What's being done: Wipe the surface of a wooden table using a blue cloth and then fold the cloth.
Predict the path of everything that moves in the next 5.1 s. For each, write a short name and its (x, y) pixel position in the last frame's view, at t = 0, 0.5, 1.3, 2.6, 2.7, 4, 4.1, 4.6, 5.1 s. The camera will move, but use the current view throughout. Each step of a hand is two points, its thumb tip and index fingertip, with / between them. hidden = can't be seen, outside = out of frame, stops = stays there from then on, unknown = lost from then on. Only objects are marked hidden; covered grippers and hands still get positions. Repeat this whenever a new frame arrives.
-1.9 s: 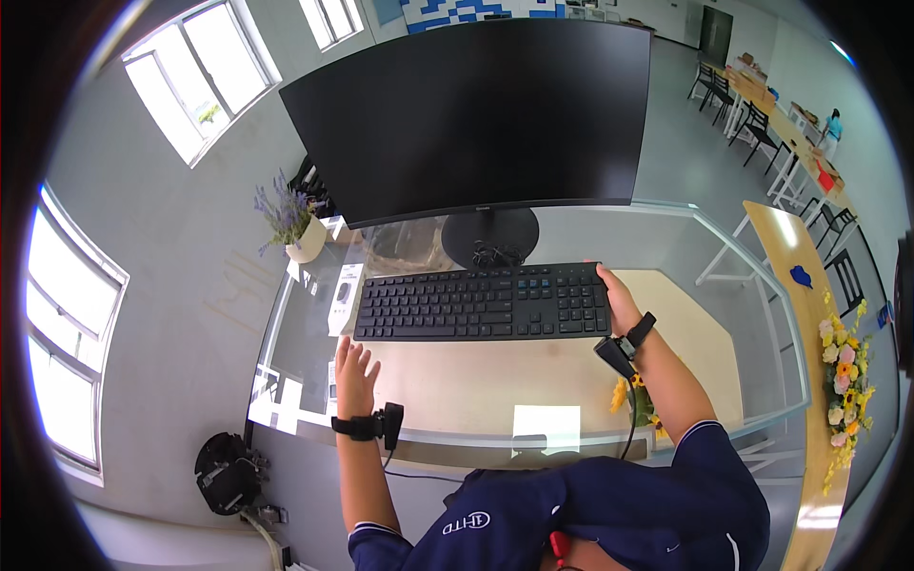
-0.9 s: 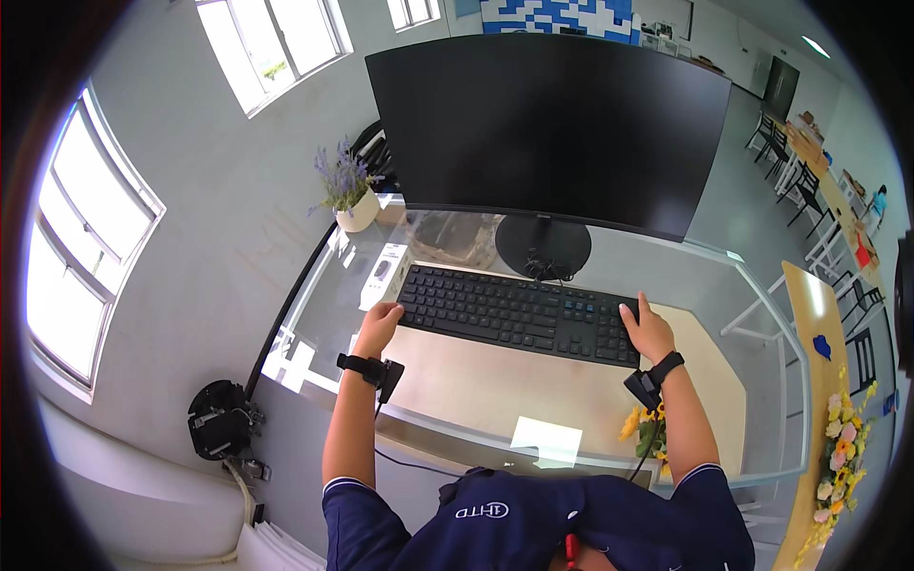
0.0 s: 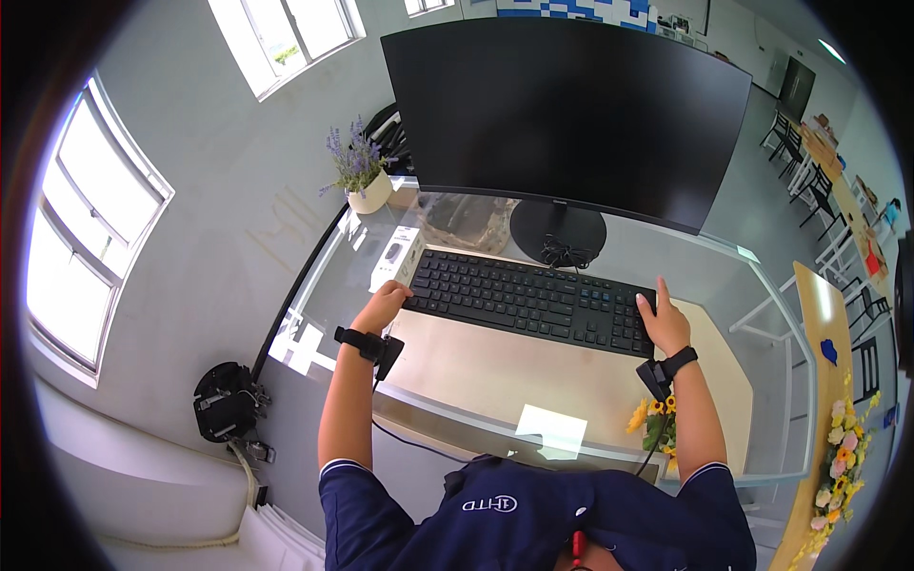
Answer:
left hand: (404, 288)/(411, 290) (397, 288)/(402, 289) (398, 291)/(403, 292) (391, 295)/(392, 291) (387, 291)/(388, 287) (539, 242)/(559, 222) (530, 239)/(552, 210) (449, 465)/(454, 467) (542, 449)/(548, 441)
right hand: (642, 295)/(658, 279) (640, 296)/(657, 286) (641, 294)/(655, 284) (648, 291)/(654, 287) (649, 290)/(654, 287) (650, 290)/(650, 296) (649, 290)/(650, 296) (653, 288)/(657, 291) (734, 419)/(731, 418)

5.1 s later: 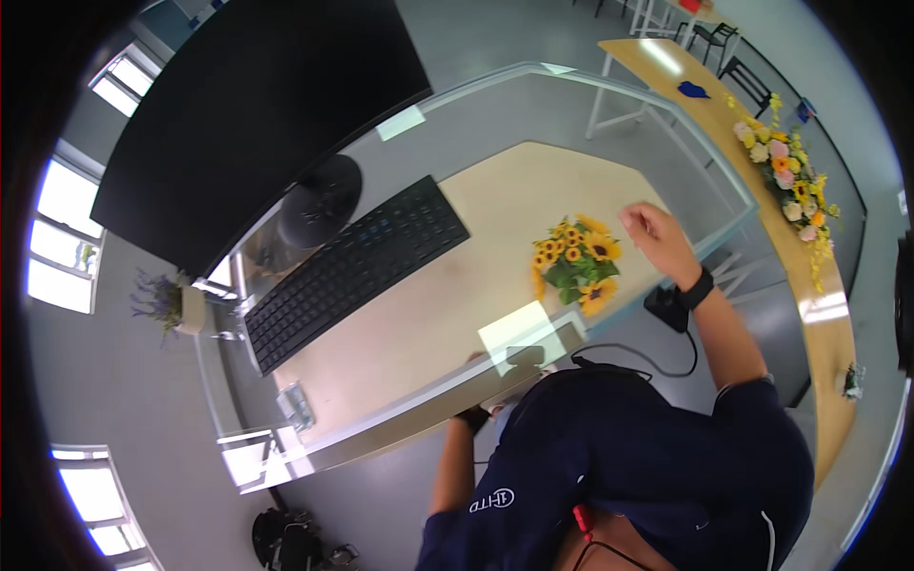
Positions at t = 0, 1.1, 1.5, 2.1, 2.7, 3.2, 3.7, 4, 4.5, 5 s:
sunflowers in a white pot: (577, 264) (578, 266) (580, 267) (436, 335) (393, 519) (309, 456) (417, 292) (460, 246) (566, 91) (515, 81)
left hand: (487, 374)/(487, 363) (574, 287)/(571, 271) (576, 280)/(570, 262) (451, 355)/(432, 338) (411, 525)/(399, 512) (278, 471)/(280, 437) (413, 286)/(429, 256) (457, 275)/(463, 256) (429, 374)/(420, 390) (393, 415)/(388, 416)
right hand: (621, 218)/(619, 218) (663, 268)/(658, 264) (669, 263)/(663, 260) (663, 252)/(657, 252) (639, 217)/(626, 219) (470, 410)/(421, 398) (485, 341)/(467, 301) (514, 294)/(500, 249) (592, 152)/(584, 116) (541, 116)/(535, 94)

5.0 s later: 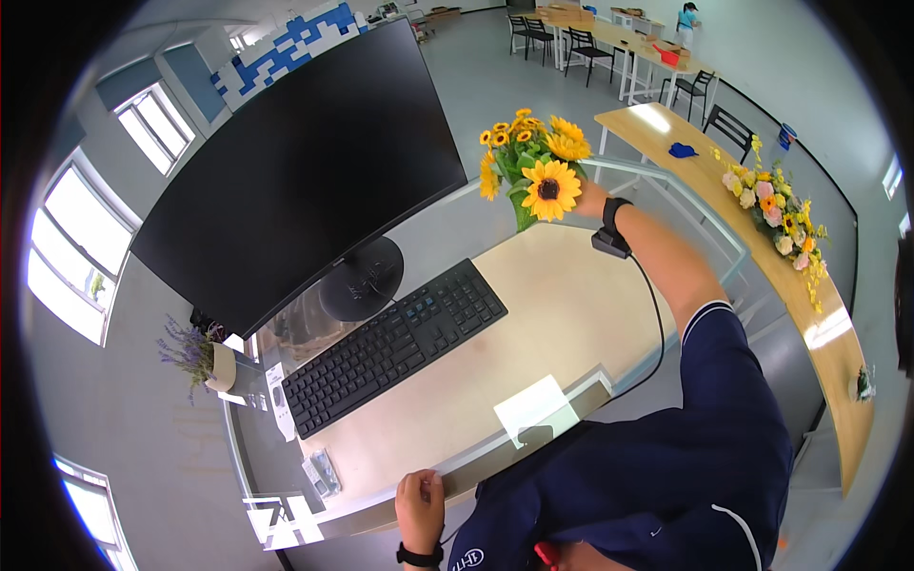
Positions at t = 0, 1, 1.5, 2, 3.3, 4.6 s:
right hand: (559, 200)/(552, 179) (557, 195)/(560, 173) (556, 190)/(559, 177) (556, 191)/(556, 175) (716, 268)/(713, 261) (563, 439)/(559, 433)

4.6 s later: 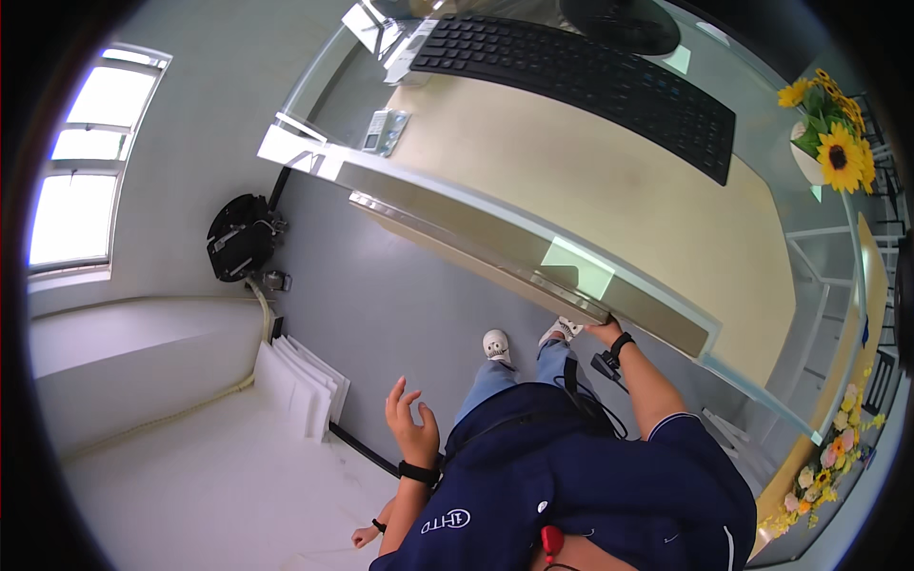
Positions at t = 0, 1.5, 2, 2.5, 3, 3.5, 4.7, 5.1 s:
brown cabinet flap door: (478, 263) (456, 267) (479, 206) (484, 198) (484, 198) (484, 198) (484, 198) hidden
left hand: (419, 406)/(415, 394) (415, 358)/(418, 344) (412, 370)/(413, 357) (405, 372)/(406, 360) (365, 373)/(374, 371) (166, 569)/outside outside outside
right hand: (580, 321)/(582, 313) (648, 361)/(620, 352) (659, 310)/(661, 303) (620, 315)/(621, 304) (603, 342)/(600, 335) (630, 405)/(627, 399) (655, 485)/(656, 481) (645, 486)/(644, 482)

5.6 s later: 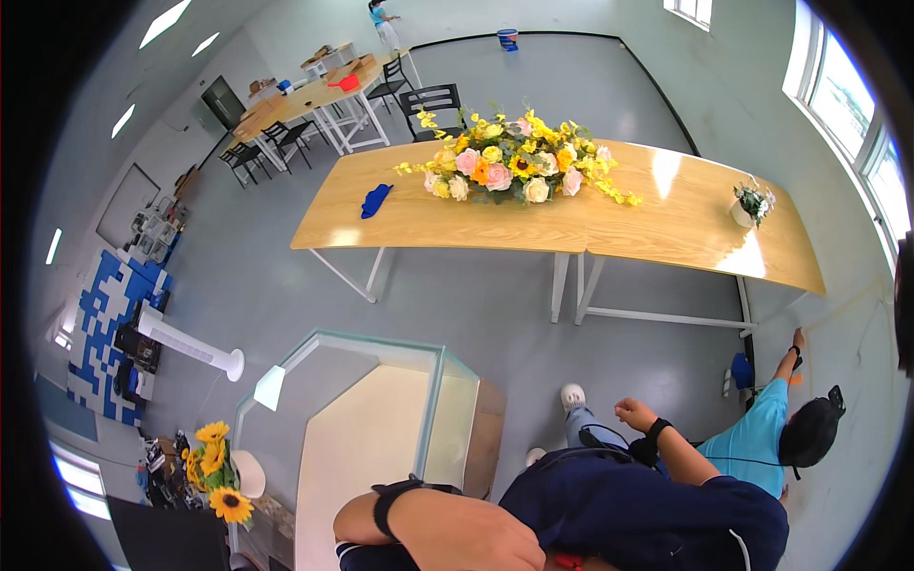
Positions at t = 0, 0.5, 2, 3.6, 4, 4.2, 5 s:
left hand: outside (525, 427)/(548, 403) (351, 221)/(359, 216) (358, 250)/(379, 226) (356, 248)/(382, 230) (357, 253)/(383, 231) (364, 261)/(392, 232)
right hand: (615, 407)/(615, 406) (593, 313)/(592, 312) (491, 262)/(489, 242) (471, 227)/(467, 228) (468, 253)/(473, 271) (470, 256)/(476, 273) (472, 255)/(474, 261)

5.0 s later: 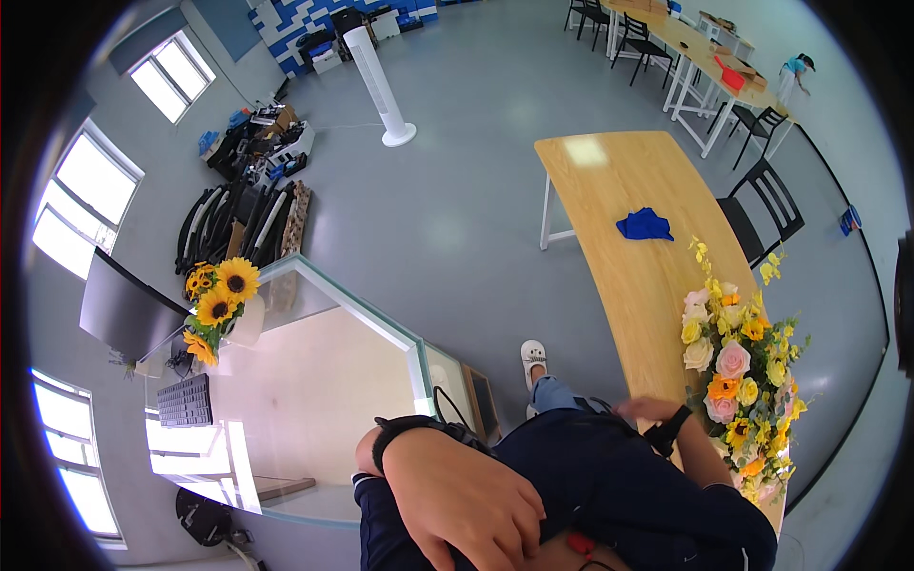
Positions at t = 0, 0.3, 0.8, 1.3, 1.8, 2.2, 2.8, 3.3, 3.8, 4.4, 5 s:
blue cloth: (644, 226) (644, 226) (644, 226) (644, 226) (644, 238) (647, 237) (651, 246) (604, 186) (601, 169) (597, 179) (598, 177)
left hand: outside outside (531, 422)/(562, 403) (468, 260)/(477, 252) (456, 261)/(461, 254) (484, 167)/(492, 166) (410, 115)/(417, 119) (393, 99)/(399, 101) (422, 64)/(425, 69) (496, 41)/(498, 44) (595, 50)/(597, 54)
right hand: (623, 404)/(619, 402) (617, 405)/(615, 414) (606, 376)/(609, 388) (629, 250)/(633, 235) (634, 248)/(642, 238) (637, 244)/(645, 249) (642, 257)/(656, 257) (598, 204)/(612, 203) (590, 188)/(604, 189) (590, 197)/(603, 206) (586, 192)/(596, 204)

